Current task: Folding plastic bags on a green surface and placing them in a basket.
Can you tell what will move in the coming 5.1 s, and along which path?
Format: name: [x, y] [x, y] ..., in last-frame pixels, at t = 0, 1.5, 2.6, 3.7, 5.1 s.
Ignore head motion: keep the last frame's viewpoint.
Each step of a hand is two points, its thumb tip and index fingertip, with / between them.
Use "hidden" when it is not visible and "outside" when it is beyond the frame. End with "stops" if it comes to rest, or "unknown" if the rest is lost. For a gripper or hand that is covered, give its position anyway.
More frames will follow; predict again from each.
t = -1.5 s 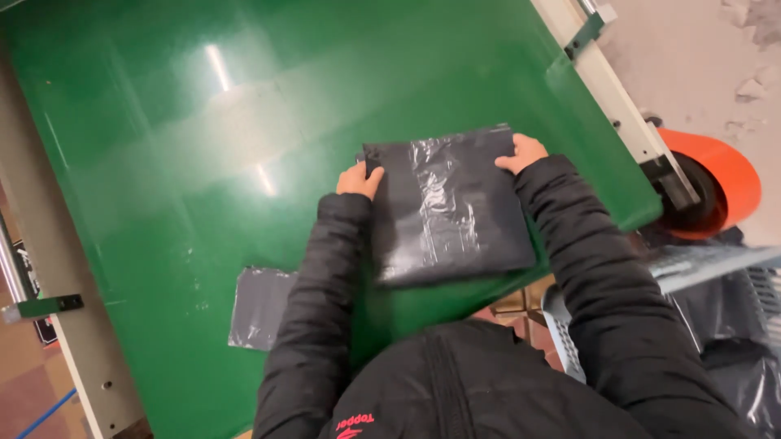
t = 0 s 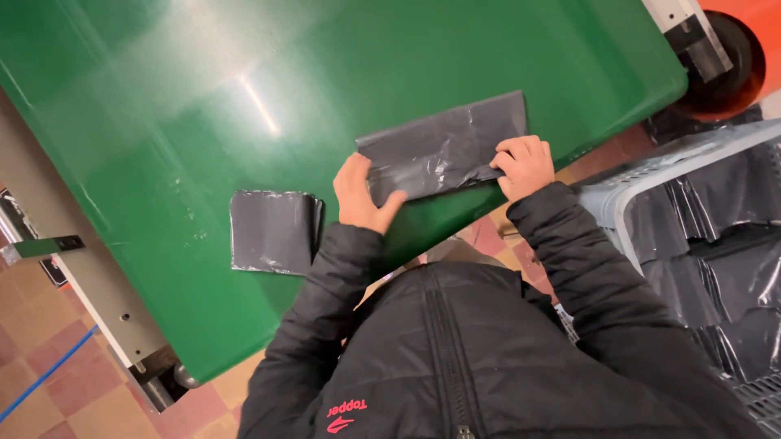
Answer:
black plastic bag: [442, 149] [258, 264] [318, 328] [678, 403] hidden
black plastic bag: [276, 232] [276, 232] [306, 277] [669, 389] hidden
black plastic bag: hidden hidden hidden [176, 293] [137, 262]
left hand: [392, 188]/[363, 158] [208, 282]/[199, 272] [307, 323]/[305, 310] [372, 357]/[365, 340] [49, 248]/[68, 240]
right hand: [502, 173]/[498, 165] [290, 270]/[286, 242] [330, 334]/[328, 292] [747, 422]/outside [173, 179]/[176, 168]

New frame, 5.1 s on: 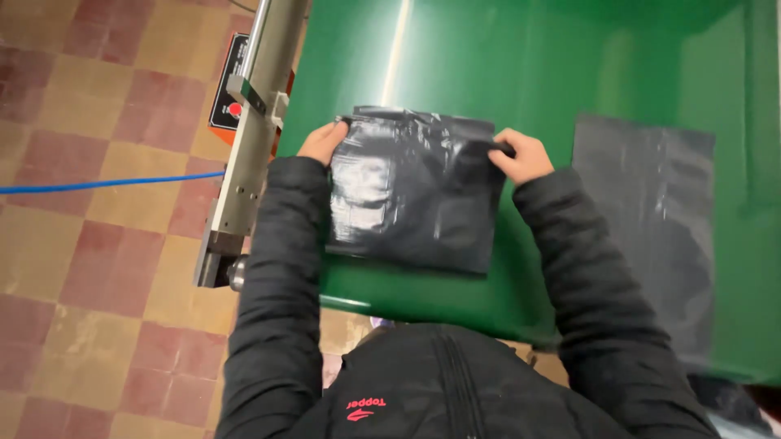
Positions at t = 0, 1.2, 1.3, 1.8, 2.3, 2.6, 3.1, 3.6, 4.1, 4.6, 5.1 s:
black plastic bag: [412, 191] [409, 198] [413, 208] [414, 232] [398, 232] [403, 249] [413, 237] [437, 246] stops
black plastic bag: [647, 238] [647, 238] [647, 238] [647, 238] [647, 238] [647, 238] [647, 238] [683, 291] [737, 310] [699, 233] [715, 234]
left hand: [343, 126]/[353, 129] [325, 149]/[377, 156] [317, 158]/[363, 167] [416, 229]/[416, 200] [345, 275]/[347, 255] [379, 268]/[379, 281] [390, 235]/[373, 236] [580, 385]/[610, 383] [689, 385]/[697, 378] [656, 159]/[643, 155] [695, 164]/[675, 150]
right hand: [492, 151]/[496, 145] [463, 207]/[461, 203] [458, 238]/[455, 236] [396, 239]/[410, 203] [416, 276]/[428, 238] [389, 311]/[386, 292] [452, 308]/[439, 295] [628, 375]/[611, 357] [738, 406]/[761, 394] outside [767, 197]/outside

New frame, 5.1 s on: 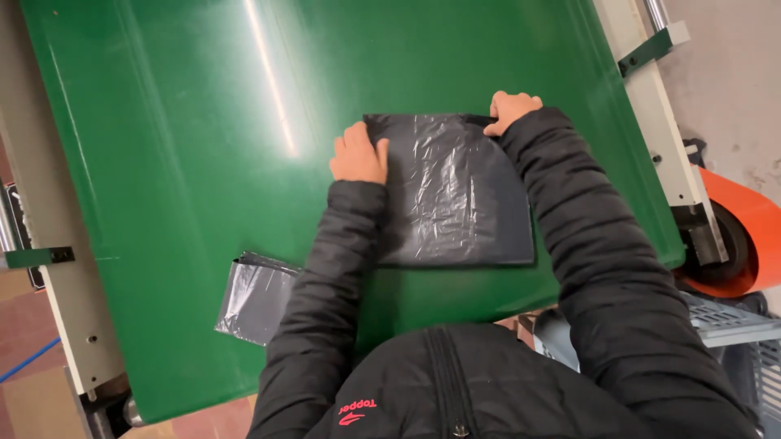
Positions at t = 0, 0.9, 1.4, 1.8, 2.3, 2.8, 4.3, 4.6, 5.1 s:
black plastic bag: [257, 300] [257, 300] [257, 300] [257, 300] [257, 300] [266, 283] outside outside hidden
black plastic bag: [449, 189] [460, 229] [473, 238] [479, 232] [413, 304] [185, 345] outside outside outside
left hand: [385, 139]/[365, 132] [407, 266]/[386, 232] [463, 303]/[460, 294] [453, 228]/[435, 226] [373, 337]/[360, 324] [155, 332]/[134, 329] outside/[422, 424] [396, 422]/[387, 408] outside/[338, 426]
right hand: [487, 132]/[497, 115] [515, 268]/[510, 264] [456, 299]/[449, 279] [498, 267]/[490, 252] [413, 316]/[424, 291] [218, 347]/[224, 324] outside outside outside

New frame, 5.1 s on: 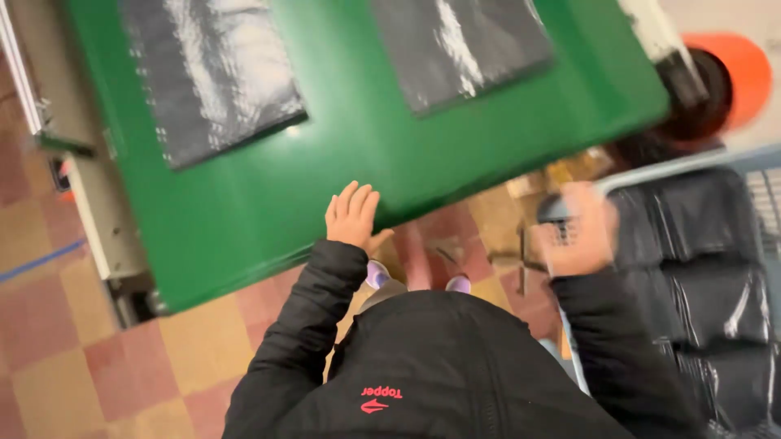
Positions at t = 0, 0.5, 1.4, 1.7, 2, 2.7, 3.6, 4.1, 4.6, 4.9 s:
black plastic bag: [214, 67] [244, 99] [249, 101] [252, 97] [244, 90] [234, 114] [244, 142] [255, 155] [286, 123] [266, 143]
left hand: [388, 230]/[373, 193] [321, 227]/[310, 202] [162, 64]/[172, 63] [183, 70]/[181, 75] [161, 57]/[152, 62] [130, 115]/[186, 105] [218, 194]/[187, 148] [228, 143]/[242, 162] [238, 108]/[230, 117] [264, 136]/[232, 122]
right hand: [541, 219]/[569, 188] [344, 231]/[320, 189] [269, 25]/[270, 21] [265, 15]/[260, 4] [263, 28]/[261, 3] [253, 118]/[241, 116] [274, 139]/[283, 90] [255, 197]/[243, 189] [297, 146]/[293, 144] [429, 199]/[409, 207]

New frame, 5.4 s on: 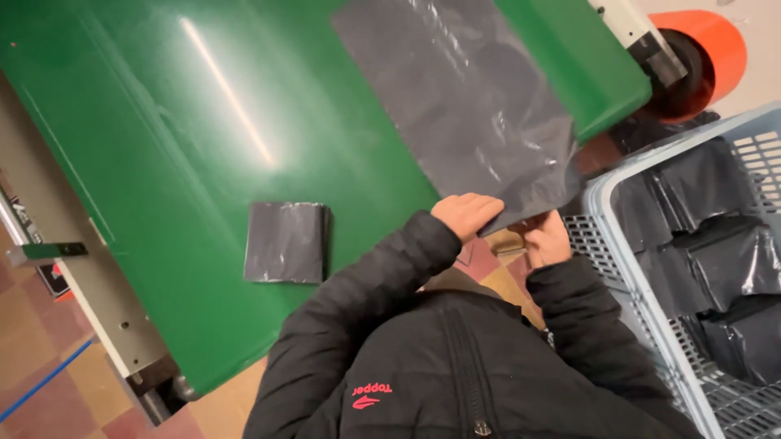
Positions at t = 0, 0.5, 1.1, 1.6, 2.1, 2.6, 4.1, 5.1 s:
black plastic bag: [287, 241] [287, 241] [287, 241] [287, 241] [287, 241] [287, 241] [262, 236] [448, 237]
black plastic bag: [470, 104] [456, 106] [445, 122] [435, 110] [455, 114] [480, 120] [303, 200] [439, 235]
left hand: [484, 221]/[500, 204] [395, 65]/[398, 59] [363, 68]/[350, 67] [395, 68]/[406, 66] [402, 121]/[371, 108] [459, 162]/[458, 156] [214, 236]/[198, 237] [409, 250]/[400, 234]
right hand: [531, 231]/[528, 195] [535, 36]/[531, 17] [455, 23]/outside [455, 12]/[458, 6] [512, 109]/[510, 105] [471, 161]/[465, 138] [278, 233]/[281, 218] [491, 251]/[502, 256]

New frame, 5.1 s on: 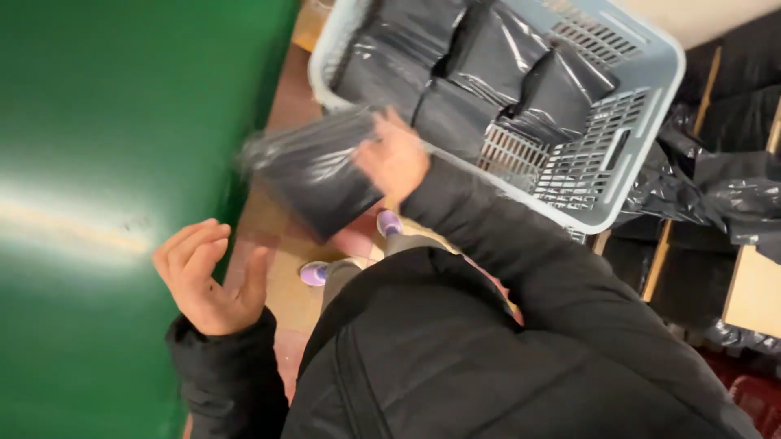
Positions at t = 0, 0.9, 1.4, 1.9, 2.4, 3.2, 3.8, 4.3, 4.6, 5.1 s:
black plastic bag: [317, 173] [447, 146] hidden hidden hidden hidden hidden hidden hidden hidden
black plastic bag: [317, 168] [446, 143] hidden hidden hidden hidden hidden hidden hidden hidden
black plastic bag: hidden hidden [37, 337] [54, 284] [151, 308] [125, 326] [105, 341] [135, 350] [151, 410] [198, 316]
left hand: [261, 241]/[229, 241] [321, 240]/[314, 236] [261, 311]/[211, 308] [239, 311]/[212, 316] [262, 388]/[246, 376] [0, 394]/[1, 399] [30, 357]/[31, 334] [72, 429]/[83, 391] outside [149, 350]/[176, 335]
right hand: [363, 160]/[375, 159] [474, 159]/[472, 161] [357, 243]/[340, 223] [256, 241]/[208, 253] [300, 204]/[289, 208] [7, 267]/outside [6, 287]/outside [177, 329]/[164, 346] [215, 369]/[171, 396] [249, 315]/[231, 316]

